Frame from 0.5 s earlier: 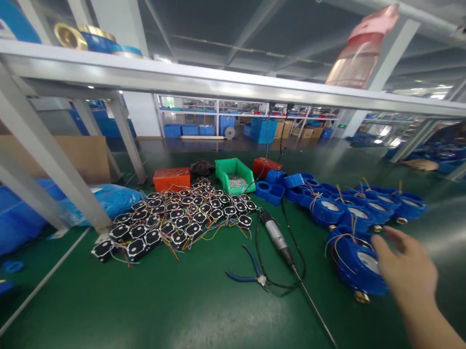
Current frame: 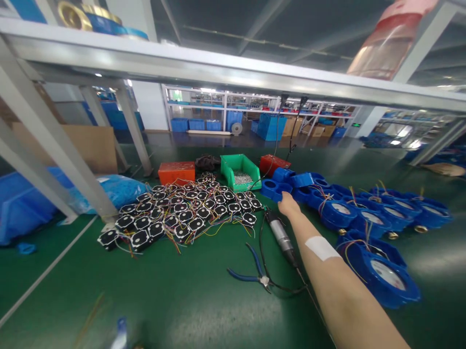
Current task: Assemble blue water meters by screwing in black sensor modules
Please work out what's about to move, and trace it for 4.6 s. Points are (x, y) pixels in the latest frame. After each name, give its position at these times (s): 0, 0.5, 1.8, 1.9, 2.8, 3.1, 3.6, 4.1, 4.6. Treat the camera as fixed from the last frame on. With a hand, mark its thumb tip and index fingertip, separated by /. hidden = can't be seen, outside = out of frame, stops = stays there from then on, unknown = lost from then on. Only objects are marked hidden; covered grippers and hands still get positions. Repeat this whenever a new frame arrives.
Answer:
blue plastic meter housing: (275, 190) (277, 201) (250, 291) (249, 297) (214, 338) (215, 330) outside outside outside
right hand: (277, 198)/(282, 193) (282, 209)/(287, 205) (276, 314)/(265, 305) (277, 326)/(267, 314) outside outside outside (222, 317)/(231, 308) (235, 295)/(237, 315)

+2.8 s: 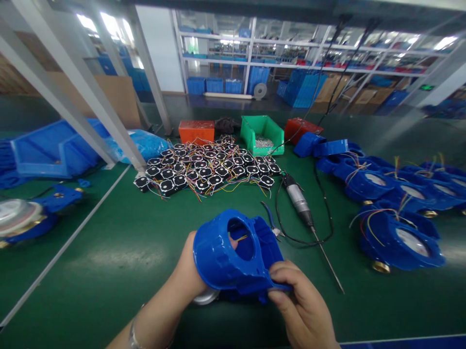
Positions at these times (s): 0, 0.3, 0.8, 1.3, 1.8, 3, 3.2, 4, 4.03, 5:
water meter body with dial and base plate: (209, 294) (209, 294) (209, 294) (209, 294) (210, 274) (219, 282) (219, 282) (219, 283) (218, 284) (226, 285)
blue plastic meter housing: (237, 254) (237, 250) (222, 258) (225, 265) (225, 271) (221, 265) (221, 264) (220, 259) (220, 259) (225, 266)
left hand: (237, 243)/(235, 246) (236, 250)/(237, 235) (202, 216)/(210, 211) (213, 248)/(218, 226) (202, 263)/(210, 241) (224, 257)/(211, 215) (223, 258)/(210, 217) (223, 254)/(210, 218) (222, 254)/(210, 218) (222, 239)/(219, 219)
right hand: (273, 288)/(271, 280) (267, 281)/(267, 274) (257, 283)/(255, 279) (242, 245)/(249, 242) (254, 232)/(254, 247) (240, 258)/(246, 230) (240, 256)/(246, 229) (235, 258)/(245, 229) (236, 258)/(245, 229) (240, 255)/(243, 227)

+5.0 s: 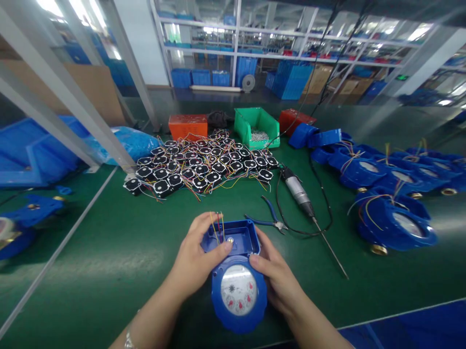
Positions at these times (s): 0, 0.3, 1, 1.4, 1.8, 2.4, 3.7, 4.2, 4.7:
blue-handled cutting pliers: (271, 219) (271, 219) (261, 202) (234, 214) (229, 219) (232, 221) (267, 198) (235, 215) (235, 215)
left hand: (230, 240)/(223, 218) (226, 233)/(230, 237) (214, 232)/(218, 239) (214, 232)/(218, 239) (214, 232)/(217, 239) (213, 232)/(217, 239) (214, 232)/(218, 240) (215, 232)/(218, 240) (215, 232)/(223, 216)
right hand: (251, 256)/(248, 225) (257, 239)/(255, 220) (254, 205)/(261, 190) (258, 217)/(254, 181) (245, 227)/(240, 192) (243, 226)/(242, 194) (265, 200)/(268, 179) (259, 179)/(263, 180) (258, 179)/(263, 173)

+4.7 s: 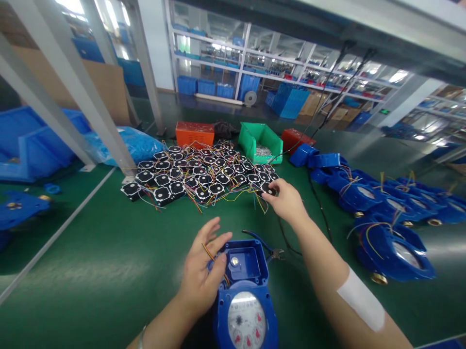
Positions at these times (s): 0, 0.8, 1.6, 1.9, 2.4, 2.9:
black sensor module with wires: (272, 190) (250, 232) (249, 258) (247, 263) stops
corded electric screwdriver: (297, 209) (297, 209) (297, 209) (297, 209) (297, 209) (293, 200)
left hand: (221, 252)/(232, 235) (226, 271)/(242, 251) (206, 265)/(205, 262) (208, 254)/(203, 253) (207, 252)/(211, 254) (246, 231)/(249, 212)
right hand: (263, 196)/(268, 190) (248, 241)/(249, 226) (254, 268)/(243, 253) (252, 272)/(239, 258) (255, 266)/(243, 257) (291, 205)/(298, 199)

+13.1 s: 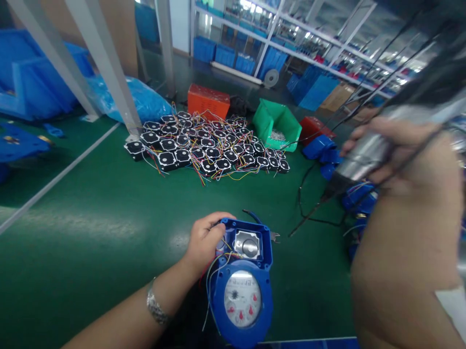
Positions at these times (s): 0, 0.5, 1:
water meter body with dial and base plate: (242, 297) (245, 296) (255, 292)
blue plastic meter housing: (242, 273) (245, 269) (251, 268)
black sensor module with wires: (247, 244) (249, 246) (255, 253)
corded electric screwdriver: hidden (265, 194) (281, 193)
left hand: (226, 225)/(236, 222) (225, 224)/(234, 222) (227, 235)/(240, 229)

